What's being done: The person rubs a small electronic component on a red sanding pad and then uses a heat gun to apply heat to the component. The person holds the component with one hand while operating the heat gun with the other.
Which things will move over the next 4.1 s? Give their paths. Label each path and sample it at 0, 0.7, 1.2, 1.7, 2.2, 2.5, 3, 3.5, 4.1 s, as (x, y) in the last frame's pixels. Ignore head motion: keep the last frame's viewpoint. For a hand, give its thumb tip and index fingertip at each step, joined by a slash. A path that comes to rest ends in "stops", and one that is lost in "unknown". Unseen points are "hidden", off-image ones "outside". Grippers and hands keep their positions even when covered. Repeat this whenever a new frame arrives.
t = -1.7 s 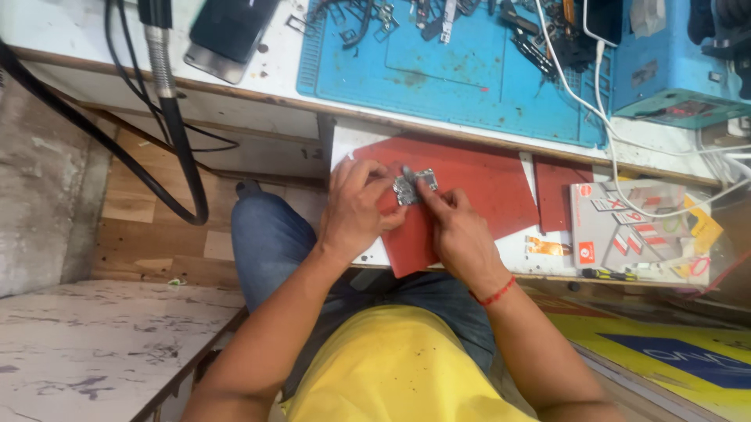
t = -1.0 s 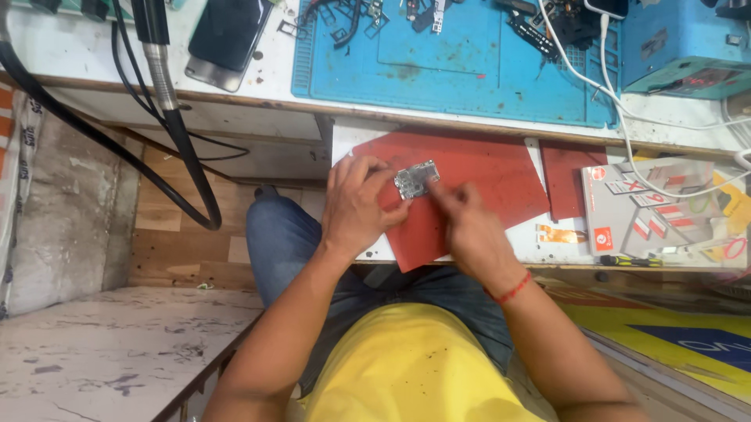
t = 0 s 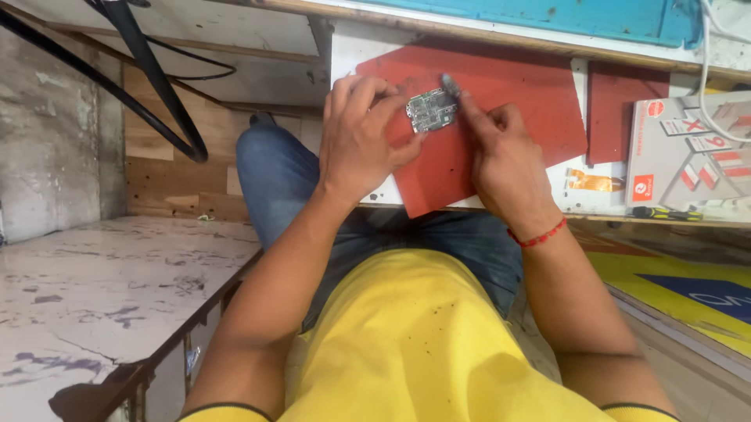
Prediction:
small circuit board: (431, 110) (434, 100) (435, 98) (434, 96) (436, 96) (438, 103) (441, 104) (436, 102) (443, 102)
purple and teal toothbrush: (453, 89) (452, 75) (459, 72) (448, 76) (445, 114) (435, 121) (443, 116) (451, 83) (437, 117)
right hand: (480, 144)/(457, 100) (480, 140)/(455, 95) (485, 142)/(459, 96) (481, 146)/(454, 97) (477, 152)/(450, 104) (478, 158)/(448, 110) (476, 155)/(453, 107) (481, 144)/(455, 96) (473, 165)/(445, 116)

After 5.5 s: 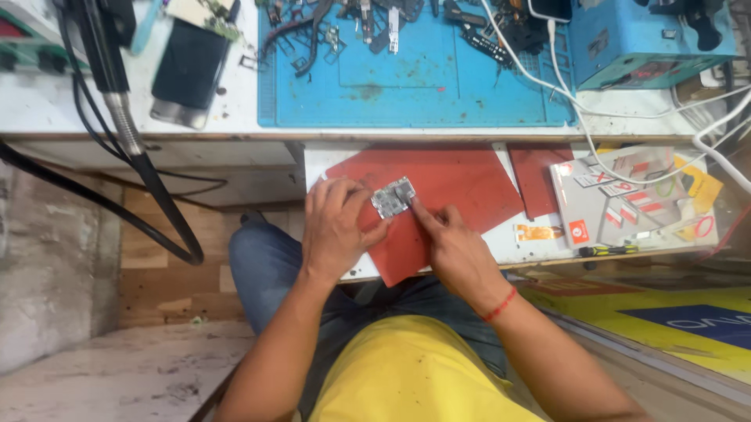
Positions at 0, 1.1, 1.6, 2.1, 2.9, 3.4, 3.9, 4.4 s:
purple and teal toothbrush: (406, 196) (399, 191) (389, 207) (386, 209) (396, 215) (389, 210) (393, 199) (391, 206)
right hand: (435, 231)/(413, 189) (431, 230)/(401, 193) (429, 233)/(397, 195) (431, 235)/(400, 201) (429, 242)/(398, 204) (431, 233)/(400, 201) (430, 221)/(403, 190) (427, 231)/(401, 200)

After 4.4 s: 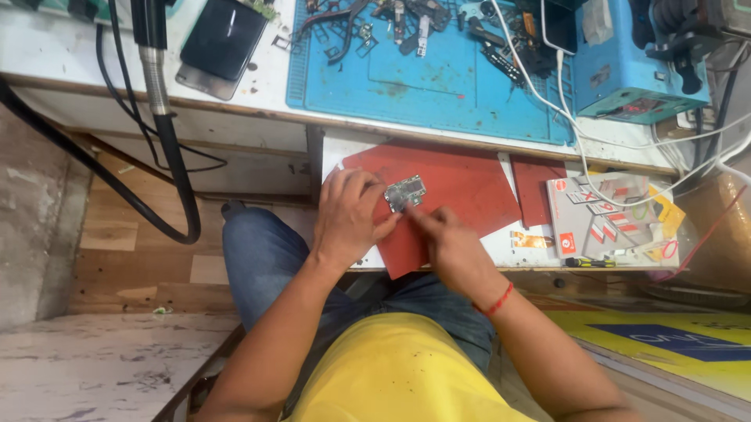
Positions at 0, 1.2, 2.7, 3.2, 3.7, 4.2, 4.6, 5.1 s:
purple and teal toothbrush: (404, 205) (399, 205) (401, 199) (409, 204) (406, 203) (416, 195) stops
left hand: (393, 217)/(384, 188) (396, 218)/(379, 185) (397, 215)/(384, 178) (427, 224)/(408, 198) (475, 253)/(443, 206) (488, 251)/(461, 204) (410, 221)/(397, 182) (407, 226)/(389, 191)

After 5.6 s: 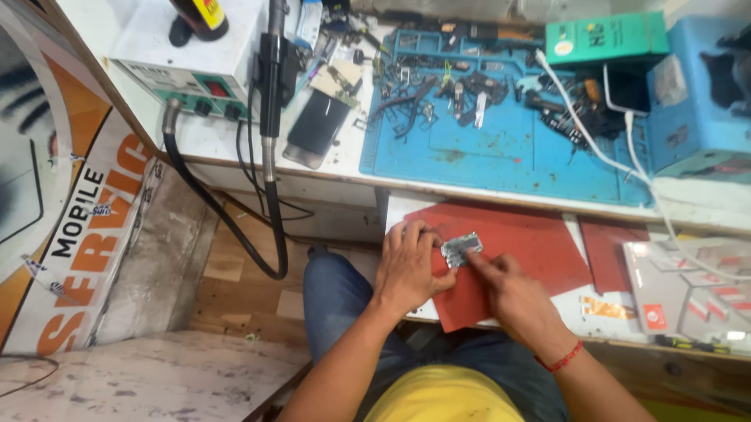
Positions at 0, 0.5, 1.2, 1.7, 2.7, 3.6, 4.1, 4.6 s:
small circuit board: (461, 250) (461, 246) (453, 245) (453, 239) (455, 240) (452, 232) (464, 224) (464, 224)
purple and teal toothbrush: (464, 252) (461, 253) (467, 227) (457, 247) (452, 251) (467, 232) (461, 239) (452, 249)
left hand: (453, 274)/(438, 244) (453, 266)/(439, 235) (445, 266)/(432, 237) (444, 263)/(432, 233) (442, 263)/(430, 229) (441, 261)/(432, 233) (488, 321)/(474, 285) (505, 289)/(493, 244)
right hand: (497, 283)/(475, 250) (487, 276)/(465, 244) (496, 278)/(469, 244) (493, 280)/(466, 248) (482, 282)/(457, 249) (493, 278)/(472, 245) (495, 278)/(469, 237) (486, 282)/(460, 243)

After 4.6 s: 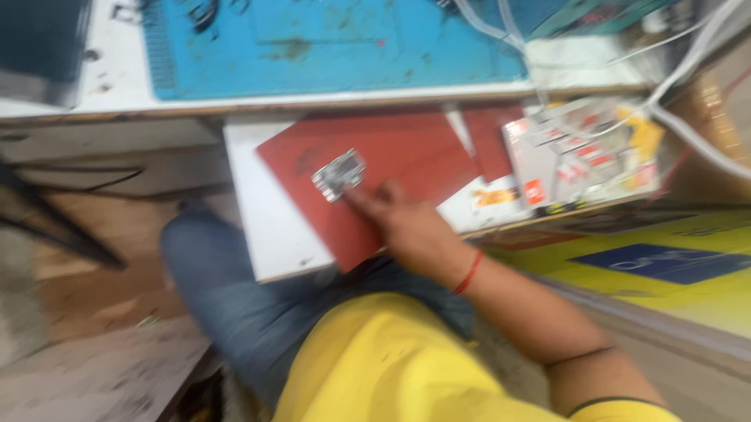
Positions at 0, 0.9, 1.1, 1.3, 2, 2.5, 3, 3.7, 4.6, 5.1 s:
purple and teal toothbrush: (343, 188) (351, 165) (352, 164) (348, 149) (355, 162) (360, 147) (356, 145) (351, 153) (342, 160) (447, 136)
left hand: (407, 253)/(378, 198) (337, 210)/(311, 178) (337, 210)/(311, 180) (335, 209)/(309, 179) (336, 210)/(316, 179) (334, 209)/(315, 176) (341, 198)/(318, 165) (332, 212)/(309, 180) (329, 213)/(310, 179) outside
right hand: (389, 216)/(350, 178) (389, 212)/(351, 177) (392, 213)/(356, 177) (390, 209)/(358, 176) (393, 218)/(359, 181) (393, 208)/(361, 169) (398, 204)/(362, 168) (392, 208)/(356, 172) (380, 202)/(349, 173) (449, 156)/(450, 133)

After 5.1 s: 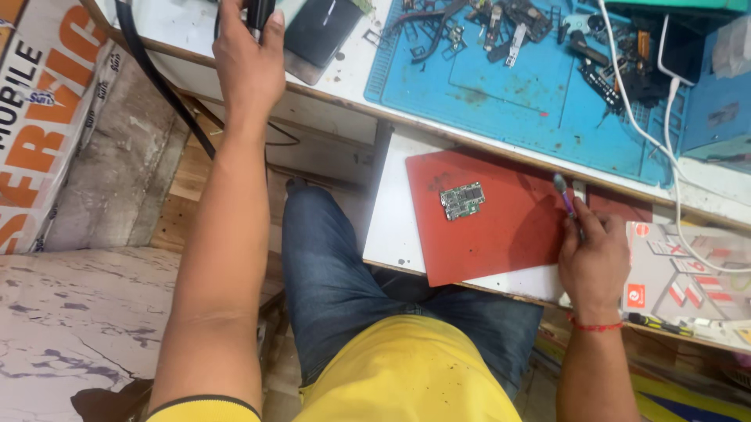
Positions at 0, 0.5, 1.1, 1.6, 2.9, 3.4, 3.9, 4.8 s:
small circuit board: (462, 200) (462, 200) (462, 200) (460, 206) (461, 195) (455, 206) stops
purple and teal toothbrush: (569, 205) (541, 190) stops
black heat gun with hose: (258, 14) (487, 260) (400, 259) (445, 252) (431, 176) (418, 247) (444, 273) (453, 252)
left hand: (282, 12)/outside (453, 255)/(453, 228) (408, 233)/(412, 219) (433, 225)/(430, 207) (437, 206)/(427, 187) (429, 229)/(421, 208) (433, 235)/(425, 218) (425, 223)/(420, 210)
right hand: (568, 222)/(577, 203) (502, 236)/(518, 209) (482, 250)/(505, 213) (490, 214)/(474, 183) (488, 198)/(479, 167) (482, 212)/(474, 186) stops

